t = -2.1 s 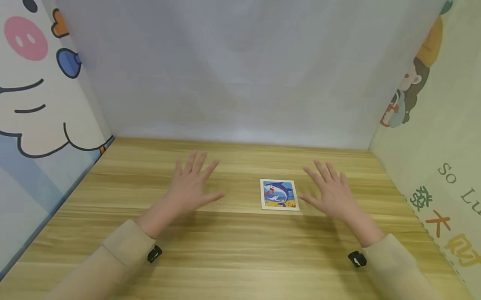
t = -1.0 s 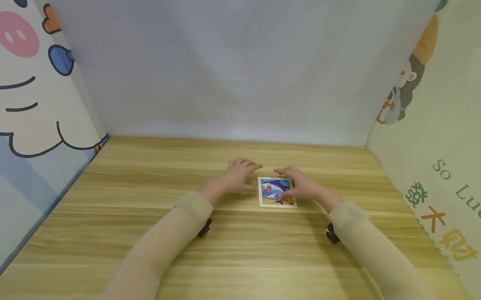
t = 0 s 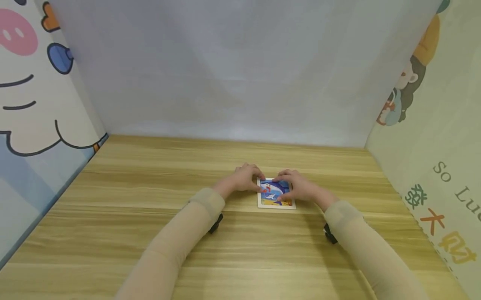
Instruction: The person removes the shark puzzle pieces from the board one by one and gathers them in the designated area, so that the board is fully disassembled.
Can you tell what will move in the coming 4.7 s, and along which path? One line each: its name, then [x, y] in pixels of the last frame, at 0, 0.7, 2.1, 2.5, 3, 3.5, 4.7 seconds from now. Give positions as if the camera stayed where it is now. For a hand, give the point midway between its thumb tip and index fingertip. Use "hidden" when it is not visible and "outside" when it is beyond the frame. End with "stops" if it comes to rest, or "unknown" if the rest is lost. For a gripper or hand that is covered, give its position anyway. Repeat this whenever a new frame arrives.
light blue and white corner puzzle piece: [265, 184] [265, 183] [253, 170] [233, 165] [208, 168] [203, 173] [203, 175]
left hand: [260, 184] [260, 183] [250, 165] [232, 160] [209, 163] [203, 168] [230, 162]

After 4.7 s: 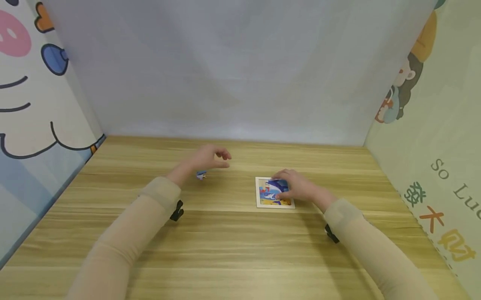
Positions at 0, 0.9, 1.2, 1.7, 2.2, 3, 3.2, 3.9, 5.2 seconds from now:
dark blue shark-back puzzle piece: [273, 183] [273, 183] [273, 183] [273, 183] [274, 183] [275, 183] [275, 183] [275, 184] [238, 163]
left hand: [228, 162] [261, 182] [264, 186] [263, 186] [264, 183] [266, 179] [266, 179] [267, 179] [233, 160]

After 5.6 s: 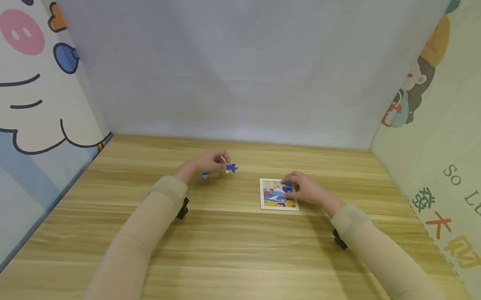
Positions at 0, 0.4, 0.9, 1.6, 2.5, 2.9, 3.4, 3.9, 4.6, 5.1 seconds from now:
dark blue shark-back puzzle piece: [231, 167] [226, 172] [225, 174] stops
left hand: [226, 164] [222, 169] [221, 170] [235, 168] [269, 176] [276, 184] [278, 188] [278, 189] [281, 182] [281, 178]

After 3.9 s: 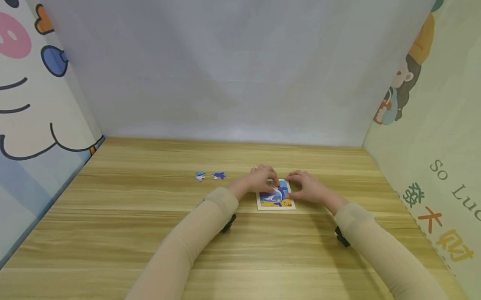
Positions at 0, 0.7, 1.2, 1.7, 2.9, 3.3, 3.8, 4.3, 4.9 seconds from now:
sky blue corner puzzle piece: [283, 185] [282, 184] [282, 183] [279, 177] [241, 171] [238, 176] stops
left hand: [272, 188] [275, 181] [276, 177] [272, 169] [237, 165] [235, 169] [238, 169] [247, 172] [257, 184]

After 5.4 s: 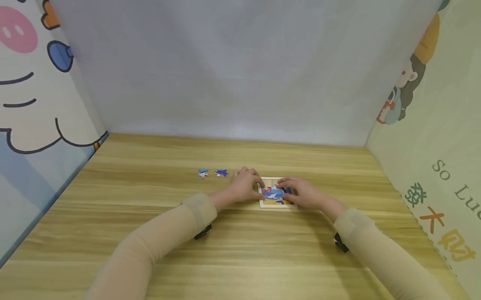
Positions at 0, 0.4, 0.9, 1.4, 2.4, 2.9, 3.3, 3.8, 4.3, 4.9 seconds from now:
blue and red puzzle piece: [267, 192] [267, 191] [266, 190] [267, 186] [234, 171] [210, 175] [201, 183] stops
left hand: [261, 191] [261, 190] [260, 187] [259, 181] [232, 169] [207, 171] [199, 177] [199, 178] [211, 169] [246, 167]

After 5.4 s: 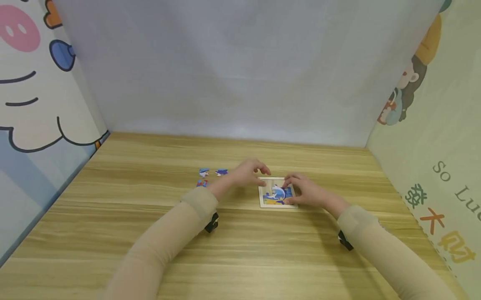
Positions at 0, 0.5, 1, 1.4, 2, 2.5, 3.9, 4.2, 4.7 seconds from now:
blue and white shark-belly puzzle piece: [277, 192] [277, 192] [277, 192] [277, 190] [277, 188] [274, 180] [230, 175] [224, 180] [220, 184]
left hand: [264, 177] [270, 187] [270, 188] [270, 185] [272, 182] [267, 173] [227, 169] [221, 175] [219, 178]

